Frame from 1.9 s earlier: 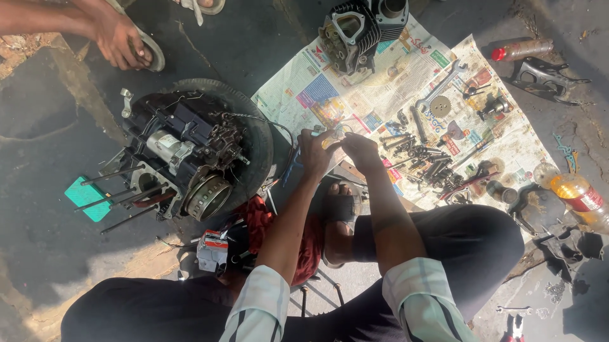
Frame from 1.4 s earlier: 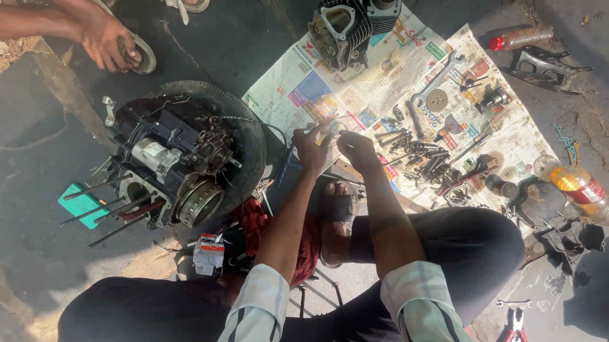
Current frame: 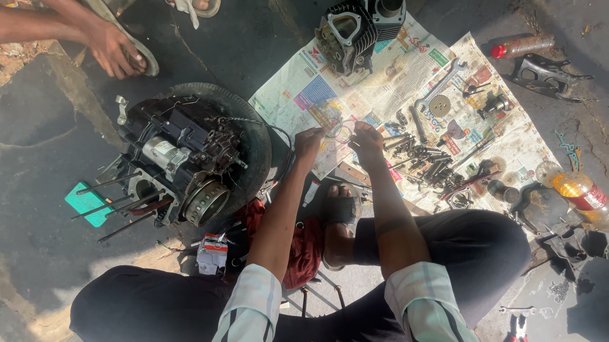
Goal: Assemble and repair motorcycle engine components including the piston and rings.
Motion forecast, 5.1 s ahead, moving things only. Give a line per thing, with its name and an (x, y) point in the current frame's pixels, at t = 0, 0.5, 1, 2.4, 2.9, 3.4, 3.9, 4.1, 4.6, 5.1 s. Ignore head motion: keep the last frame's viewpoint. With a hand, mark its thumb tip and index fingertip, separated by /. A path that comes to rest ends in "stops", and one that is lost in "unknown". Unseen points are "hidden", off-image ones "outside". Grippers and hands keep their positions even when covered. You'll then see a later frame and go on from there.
silver piston: hidden hidden (304, 134) (161, 272) (162, 269) (155, 273) (157, 274) (157, 278) (165, 283) (197, 303)
thin metal piston ring: (345, 131) (349, 130) (343, 47) (173, 271) (172, 282) (174, 279) (175, 281) (179, 279) (176, 276) (215, 277)
left hand: (325, 129)/(326, 130) (328, 136)/(323, 133) (314, 143)/(307, 124) (161, 291)/(168, 252) (165, 288)/(153, 244) (161, 295)/(145, 249) (160, 297)/(150, 247) (155, 303)/(150, 249) (148, 311)/(163, 245) (190, 331)/(186, 261)
right hand: (357, 126)/(356, 125) (360, 127)/(358, 124) (345, 75)/(340, 73) (178, 265)/(169, 260) (190, 276)/(172, 289) (194, 274)/(176, 288) (196, 276)/(180, 290) (197, 275)/(181, 286) (197, 271)/(189, 268) (217, 244)/(207, 233)

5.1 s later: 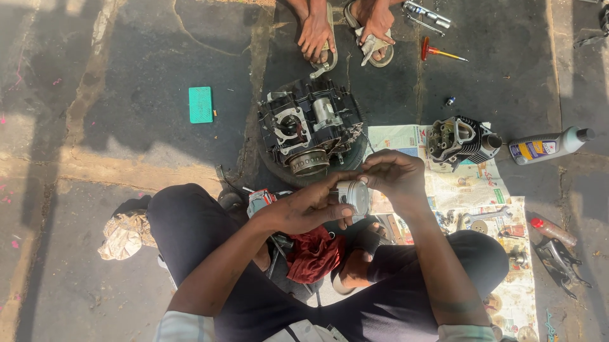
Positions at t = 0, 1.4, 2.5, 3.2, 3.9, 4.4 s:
silver piston: (352, 198) (350, 184) (334, 168) (332, 153) (316, 164) (327, 160)
thin metal piston ring: (360, 195) (354, 183) (340, 166) hidden hidden hidden
thin metal piston ring: hidden hidden hidden (412, 88) (355, 167) (345, 169)
left hand: (348, 208)/(357, 168) (350, 190)/(351, 174) (338, 173)/(336, 157) (325, 156)/(335, 139) (296, 171)/(323, 148) (313, 167)/(328, 142)
right hand: (363, 179)/(368, 165) (390, 181)/(393, 182) (378, 180)/(384, 182) (400, 98)/(401, 91) (367, 171)/(366, 162) (359, 180)/(356, 164)

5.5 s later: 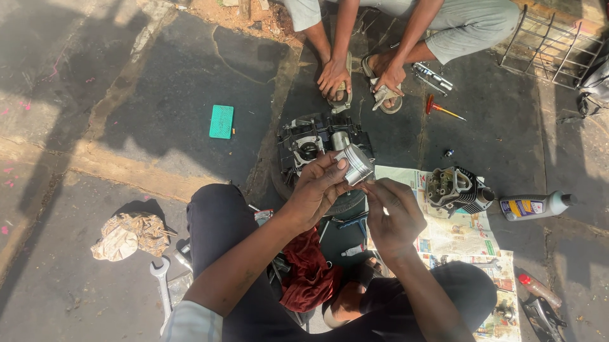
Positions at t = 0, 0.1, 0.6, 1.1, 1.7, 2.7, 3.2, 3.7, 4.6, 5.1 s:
silver piston: (353, 164) (354, 164) (354, 168) (348, 167) (350, 179) (361, 206) (355, 198) (353, 203) (347, 204) (345, 205)
thin metal piston ring: (364, 177) (364, 177) (363, 175) (357, 171) (360, 180) (370, 204) (369, 201) (365, 204) (357, 204) (355, 204)
left hand: (342, 161)/(357, 157) (342, 162)/(357, 157) (340, 165)/(352, 148) (347, 180)/(347, 153) (340, 186)/(352, 162) (355, 224)/(366, 185) (354, 220)/(363, 180) (352, 226)/(362, 182) (350, 223)/(353, 183) (351, 222)/(350, 184)
right hand: (366, 187)/(370, 181) (367, 188)/(370, 181) (366, 191)/(366, 182) (355, 191)/(359, 182) (370, 187)/(371, 177) (376, 189)/(393, 181) (375, 211)/(380, 200) (370, 218)/(376, 202) (363, 218)/(370, 191) (358, 218)/(365, 186)

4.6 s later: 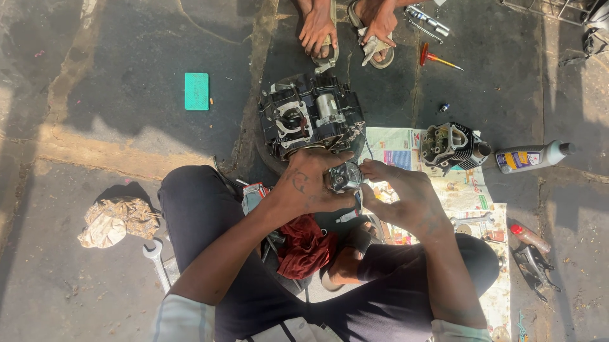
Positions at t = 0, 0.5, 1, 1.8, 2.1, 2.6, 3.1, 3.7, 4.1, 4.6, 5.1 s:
silver piston: (344, 177) (341, 177) (341, 177) (348, 176) (356, 174) (357, 176) (356, 173) (365, 168) (371, 178) (360, 183) (365, 180)
left hand: (347, 196)/(350, 152) (348, 196)/(347, 154) (347, 196)/(348, 153) (347, 197)/(350, 156) (352, 196)/(359, 153) (353, 199)/(362, 153) (353, 198)/(362, 152) (357, 174)/(360, 162) (363, 181)/(367, 169) (354, 185)/(357, 171) (360, 184)/(362, 169)
right hand: (362, 191)/(369, 162) (356, 191)/(363, 157) (359, 189)/(364, 156) (359, 191)/(362, 160) (369, 191)/(374, 157) (363, 188)/(368, 161) (358, 187)/(365, 156) (381, 177)/(382, 142) (411, 198)/(411, 198) (402, 196)/(409, 200) (407, 191)/(407, 191)

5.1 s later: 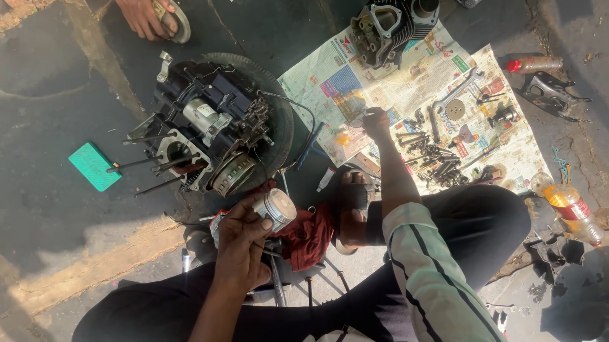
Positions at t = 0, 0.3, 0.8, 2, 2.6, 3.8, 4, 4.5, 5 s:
silver piston: (275, 209) (274, 208) (274, 213) (236, 224) (235, 225) (232, 223) (235, 226) (256, 227) (271, 258)
thin metal piston ring: (360, 118) (360, 123) (357, 126) (247, 224) (244, 237) (252, 194) (253, 198) (268, 221) (285, 240)
left hand: (269, 223)/(268, 194) (269, 222)/(267, 193) (267, 225)/(266, 199) (222, 241)/(218, 202) (218, 240)/(220, 202) (217, 242)/(225, 196) (220, 246)/(227, 198) (240, 270)/(240, 218) (273, 284)/(267, 234)
right hand: (360, 117)/(362, 114) (359, 118)/(363, 120) (357, 134)/(358, 122) (268, 228)/(259, 232) (266, 240)/(252, 249) (272, 205)/(269, 194) (275, 209)/(269, 202) (285, 199)/(286, 192) (295, 215)/(302, 207)

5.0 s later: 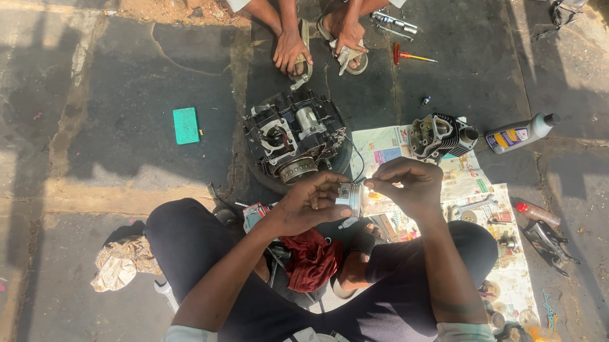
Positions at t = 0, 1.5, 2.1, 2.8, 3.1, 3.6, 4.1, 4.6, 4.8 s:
silver piston: (349, 199) (348, 214) (346, 206) (337, 200) stops
thin metal piston ring: (361, 195) (357, 212) (355, 207) (349, 201) stops
left hand: (346, 214)/(351, 185) (346, 233)/(352, 202) (341, 224)/(347, 193) (344, 219)/(336, 188) (342, 219)/(333, 187) (340, 222)/(333, 185) stops
right hand: (370, 185)/(380, 180) (357, 204)/(374, 200) (352, 236)/(356, 191) (351, 208)/(354, 192) (347, 211)/(350, 193) (348, 209)/(350, 188) (348, 211)/(351, 186) (346, 216)/(353, 189) (349, 216)/(351, 191)

